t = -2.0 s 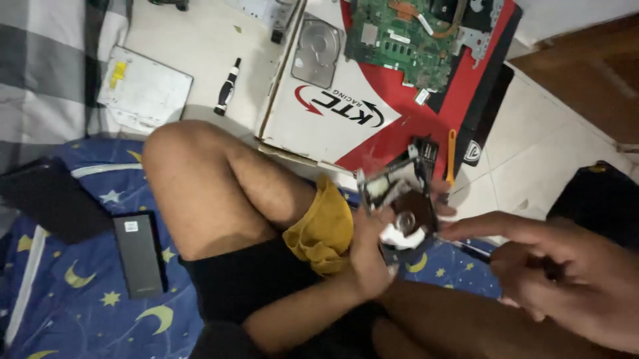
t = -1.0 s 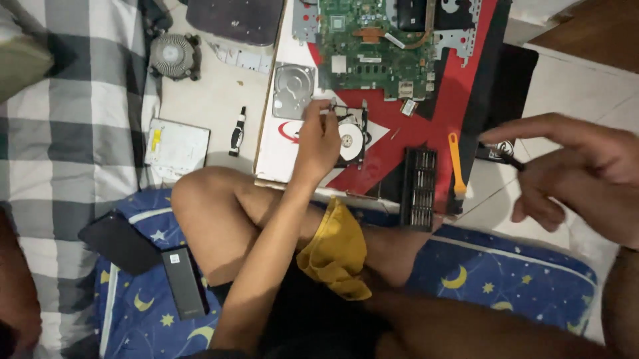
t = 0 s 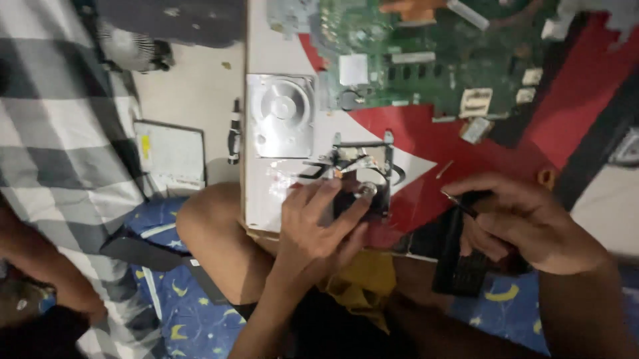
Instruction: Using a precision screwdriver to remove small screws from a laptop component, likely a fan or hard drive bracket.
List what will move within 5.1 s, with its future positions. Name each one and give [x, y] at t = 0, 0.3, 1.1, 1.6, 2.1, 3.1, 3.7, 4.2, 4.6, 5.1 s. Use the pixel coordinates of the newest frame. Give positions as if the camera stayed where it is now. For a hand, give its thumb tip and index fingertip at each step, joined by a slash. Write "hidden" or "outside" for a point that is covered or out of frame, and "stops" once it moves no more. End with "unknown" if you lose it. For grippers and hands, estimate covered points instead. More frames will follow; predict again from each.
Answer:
black precision screwdriver: [477, 214] [471, 227] [470, 229] [468, 232] [467, 230] [464, 232] [422, 275] [409, 281] [431, 254] [445, 270]
left hand: [363, 218]/[368, 197] [356, 224]/[359, 201] [356, 225]/[357, 203] [355, 227]/[357, 204] [358, 228]/[357, 203] [356, 235]/[352, 203] [379, 273]/[378, 264] [360, 282]/[367, 271] [345, 244]/[346, 241] [368, 226]/[367, 225]
right hand: [478, 215]/[444, 184] [471, 229]/[436, 199] [470, 231]/[434, 202] [468, 232]/[434, 202] [466, 232]/[433, 204] [461, 233]/[428, 205] [406, 272]/[372, 256] [402, 287]/[376, 265] [471, 302]/[437, 243] [401, 287]/[392, 253]

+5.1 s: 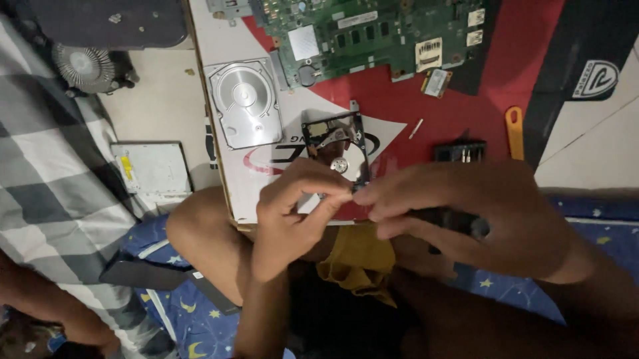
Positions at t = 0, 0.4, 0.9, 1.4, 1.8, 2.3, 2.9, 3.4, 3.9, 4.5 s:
black precision screwdriver: [424, 212] [403, 200] [396, 178] [393, 176] stops
left hand: [349, 191]/[348, 189] [347, 189]/[340, 177] [343, 174]/[337, 153] [342, 177]/[335, 150] [344, 180]/[334, 151] [342, 185]/[330, 159] [344, 181]/[332, 158] stops
right hand: [386, 239]/[371, 205] [373, 229]/[358, 201] [373, 193]/[367, 179] [370, 191]/[363, 177] [368, 186]/[364, 177] [366, 191]/[361, 177] [365, 193]/[363, 177] [368, 192]/[362, 176] [372, 187]/[366, 173] [367, 191]/[362, 177]

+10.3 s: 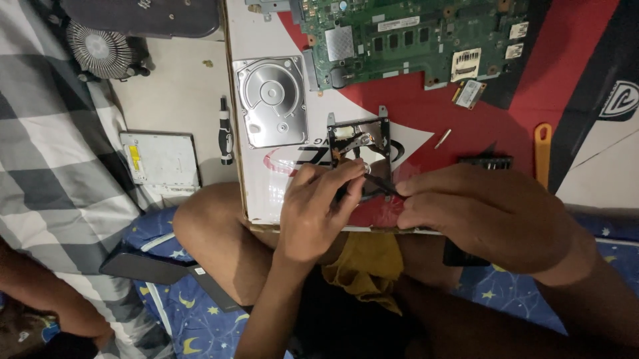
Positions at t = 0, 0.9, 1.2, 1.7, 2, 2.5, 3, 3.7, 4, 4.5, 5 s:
black precision screwdriver: [414, 199] [463, 186] [490, 145] [460, 149] [460, 144] [460, 117] stops
left hand: [362, 182]/[360, 166] [357, 184]/[363, 177] [356, 186]/[352, 177] [349, 184]/[346, 174] [342, 185]/[333, 177] [353, 208]/[334, 193] [372, 242]/[358, 244] [310, 276]/[312, 274] [166, 297]/[134, 312] [180, 270]/[142, 296] [225, 282]/[215, 276]
right hand: [423, 231]/[403, 211] [510, 212]/[507, 178] [504, 141]/[528, 143] [478, 135]/[476, 129] [455, 152]/[458, 137] [376, 224]/[369, 202] [378, 232]/[375, 222] [379, 253]/[379, 253] [374, 271]/[371, 272] [372, 283]/[366, 281] [413, 206]/[407, 196]

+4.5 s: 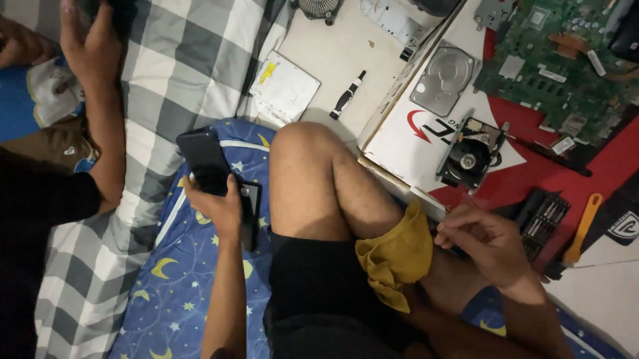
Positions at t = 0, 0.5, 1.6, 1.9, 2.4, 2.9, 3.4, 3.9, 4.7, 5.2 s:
black precision screwdriver: [552, 156] [552, 156] [552, 156] [546, 148] [530, 209] [513, 219] [518, 223] [523, 226] [483, 231] [461, 243]
left hand: [229, 177]/[185, 179] [330, 175]/[327, 165] [480, 171]/[476, 172] [448, 170]/[449, 173] [469, 177]/[471, 175] [475, 188]/[477, 186] [473, 192]/[475, 192] [481, 195]/[481, 193] [445, 203]/[445, 203] [419, 214]/[420, 212]
right hand: [447, 231]/[441, 229] [496, 194]/[489, 189] [537, 169]/[540, 162] [543, 141]/[549, 140] [528, 208]/[519, 194] [524, 225]/[520, 202] [532, 228]/[525, 205] [536, 231]/[534, 206] [460, 249]/[446, 204] [442, 238]/[421, 215]

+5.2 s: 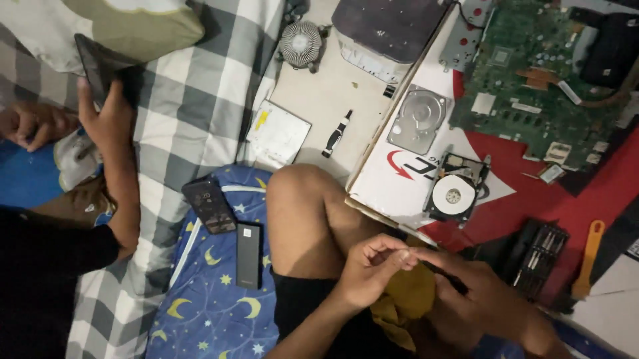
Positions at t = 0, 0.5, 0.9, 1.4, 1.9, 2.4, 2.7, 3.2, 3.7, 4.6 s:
black precision screwdriver: [454, 281] [510, 256] [525, 235] [526, 236] [504, 241] [510, 238] [511, 240] [507, 240] [507, 241] [519, 202]
left hand: [406, 254]/[409, 252] [444, 215]/[456, 209] [459, 198]/[459, 186] [456, 200]/[455, 190] [446, 197]/[452, 192] [467, 184]/[473, 179] [446, 212]/[450, 197] [450, 211]/[454, 194] [449, 212]/[450, 197] [432, 194]/[430, 166]
right hand: [433, 278]/[411, 253] [490, 247]/[467, 216] [513, 231]/[494, 200] [513, 232]/[494, 204] [491, 241]/[471, 210] [492, 240]/[474, 210] [498, 241]/[479, 211] [494, 242]/[473, 212] [494, 240]/[474, 209] [513, 205]/[510, 172]

